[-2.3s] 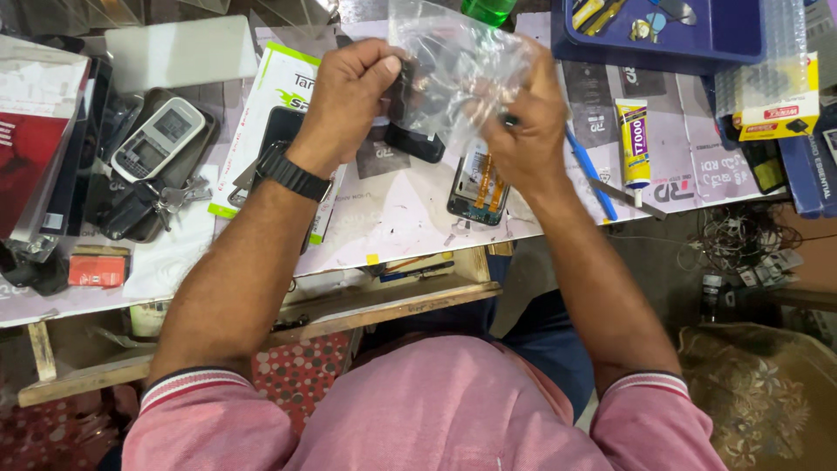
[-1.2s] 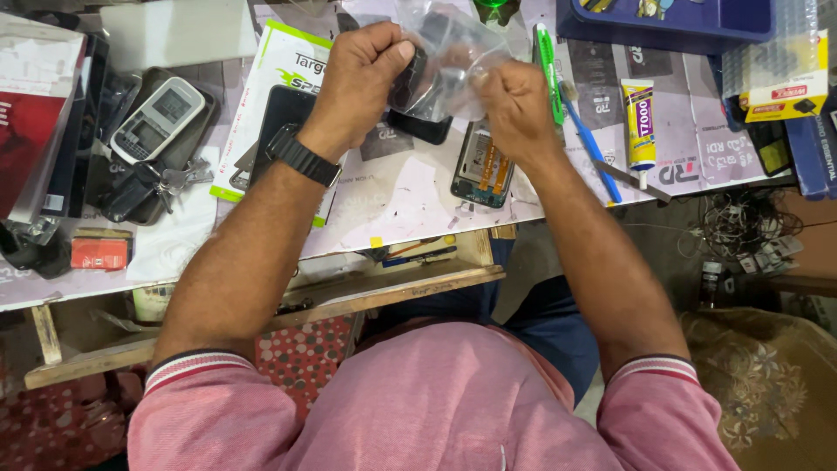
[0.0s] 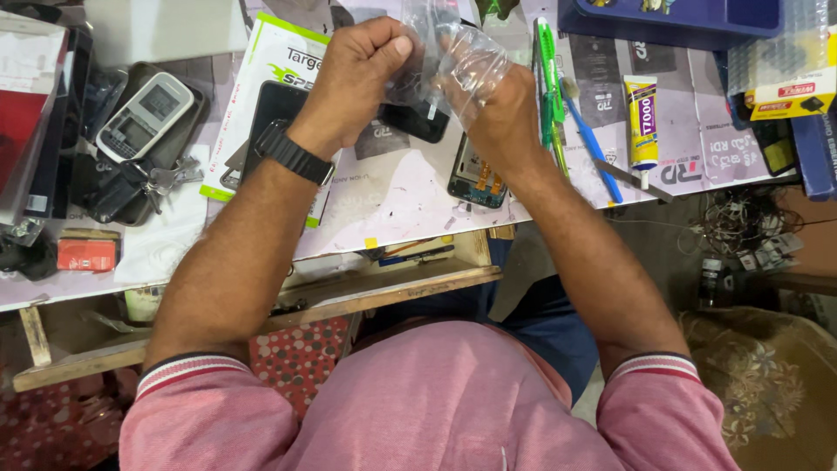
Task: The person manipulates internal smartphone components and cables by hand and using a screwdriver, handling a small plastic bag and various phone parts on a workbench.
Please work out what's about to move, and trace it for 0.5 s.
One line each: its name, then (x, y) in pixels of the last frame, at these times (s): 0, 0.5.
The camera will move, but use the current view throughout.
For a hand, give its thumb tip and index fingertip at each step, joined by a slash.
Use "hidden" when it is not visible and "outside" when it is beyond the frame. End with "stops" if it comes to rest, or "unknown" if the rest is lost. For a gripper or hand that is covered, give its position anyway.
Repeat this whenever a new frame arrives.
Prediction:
right hand: (439, 79)/(442, 48) (457, 58)/(456, 47)

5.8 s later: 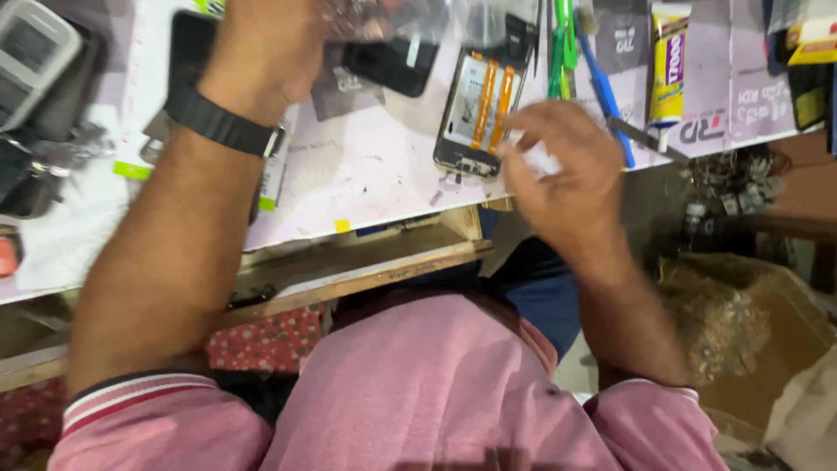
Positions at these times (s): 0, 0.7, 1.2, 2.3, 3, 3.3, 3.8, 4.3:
clear plastic zip bag: (412, 18) outside outside outside outside outside outside outside
small black SIM tray: hidden (363, 9) outside outside outside outside outside outside
right hand: (505, 142)/(512, 117) outside outside outside (480, 30)/outside outside outside outside

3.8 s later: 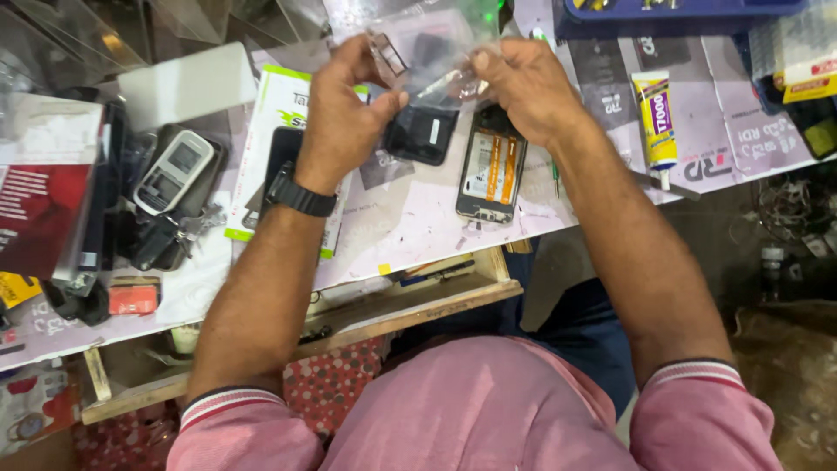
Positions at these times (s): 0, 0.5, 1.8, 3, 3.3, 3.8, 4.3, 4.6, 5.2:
clear plastic zip bag: (429, 55) (450, 60) (456, 94) (433, 87) (430, 83) (443, 111) (444, 116) (453, 94) (457, 80)
small black SIM tray: (390, 55) (405, 71) hidden hidden hidden hidden hidden hidden hidden
left hand: (403, 95)/(390, 40) (415, 101)/(396, 87) (424, 114)/(403, 114) (414, 101)/(406, 84) (409, 91)/(405, 82) (420, 100)/(407, 101) (425, 105)/(414, 104) (420, 105)/(409, 91) (412, 103)/(407, 71)
right hand: (476, 61)/(463, 66) (481, 64)/(474, 54) (475, 72)/(477, 73) (472, 71)/(478, 60) (466, 88)/(464, 66) unknown

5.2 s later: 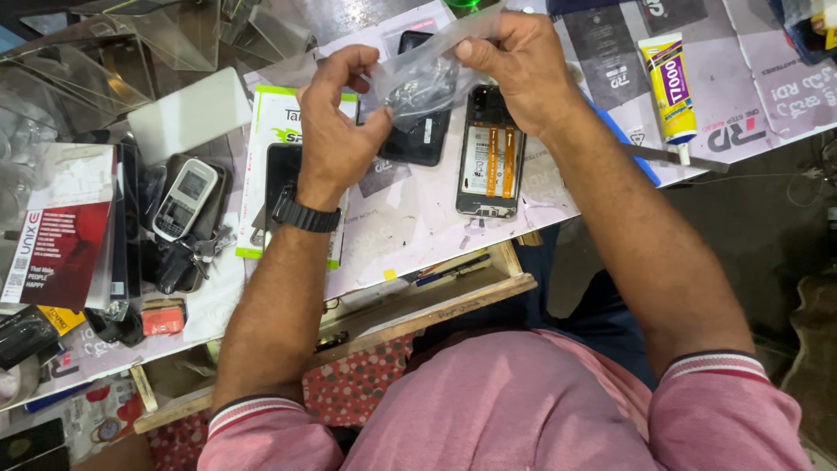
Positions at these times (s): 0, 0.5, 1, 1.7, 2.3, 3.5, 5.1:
clear plastic zip bag: (429, 72) (414, 77) (407, 66) (415, 54) (425, 68) (427, 89) hidden
left hand: (384, 103)/(374, 71) (370, 76)/(371, 75) (365, 66)/(371, 66) (373, 75)/(360, 47) (380, 71)/(387, 77) (355, 95)/(378, 98) (551, 39)/(532, 40)
right hand: (457, 53)/(452, 46) (447, 77)/(450, 51) (441, 81)/(446, 46) (444, 86)/(446, 58) (453, 31)/(453, 33) (479, 64)/(459, 32) (629, 92)/(631, 81)

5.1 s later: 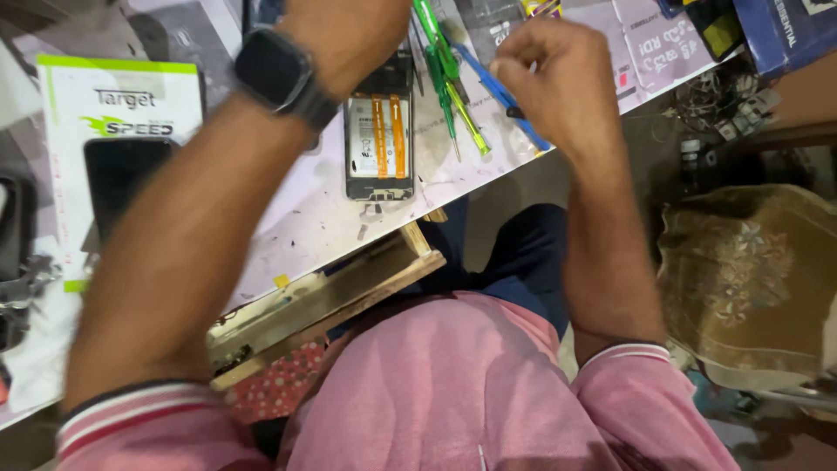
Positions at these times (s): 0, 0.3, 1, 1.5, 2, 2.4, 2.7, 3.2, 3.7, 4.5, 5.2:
yellow-green precision screwdriver: (466, 115) (436, 106) (408, 124) (282, 82) (286, 109) (282, 111) (284, 105) (349, 58) (335, 68) (331, 71) (327, 82)
left hand: (410, 5)/(390, 7) (259, 113)/(237, 87) (250, 155)/(233, 139) (241, 167)/(235, 159) (245, 174)/(232, 164) (240, 171)/(232, 162) (247, 177)/(233, 160) (253, 152)/(237, 124) (266, 153)/(253, 125) (263, 147)/(254, 143) (260, 145)/(248, 145)
right hand: (503, 64)/(503, 52) (444, 134)/(446, 106) (403, 137)/(389, 117) (289, 86)/(281, 29) (295, 112)/(286, 60) (292, 114)/(276, 63) (291, 107)/(278, 57) (347, 33)/outside (332, 40)/outside (329, 56)/(359, 1) (327, 77)/(364, 19)

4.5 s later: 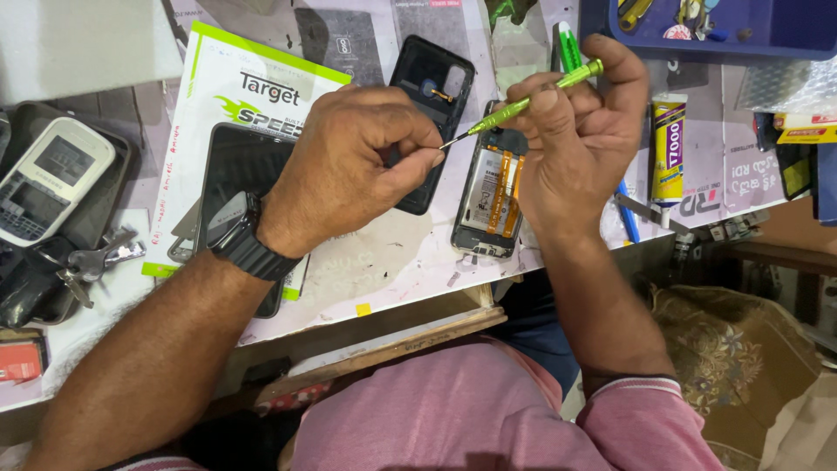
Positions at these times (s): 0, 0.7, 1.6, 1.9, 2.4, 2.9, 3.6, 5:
yellow-green precision screwdriver: (526, 103) (540, 121) (536, 136) (533, 135) (603, 126) (577, 155) (573, 154) (571, 137)
left hand: (435, 155)/(429, 148) (436, 153)/(427, 150) (429, 153)/(419, 154) (431, 155)/(422, 150) (451, 223)/(466, 159) (496, 246)/(495, 147) (499, 256)/(493, 151) (497, 257)/(497, 152)
right hand: (547, 95)/(588, 51) (550, 119)/(620, 83) (538, 130)/(618, 110) (535, 128)/(615, 107) (603, 127)/(681, 102) (588, 165)/(636, 157) (583, 166)/(625, 155) (571, 138)/(618, 104)

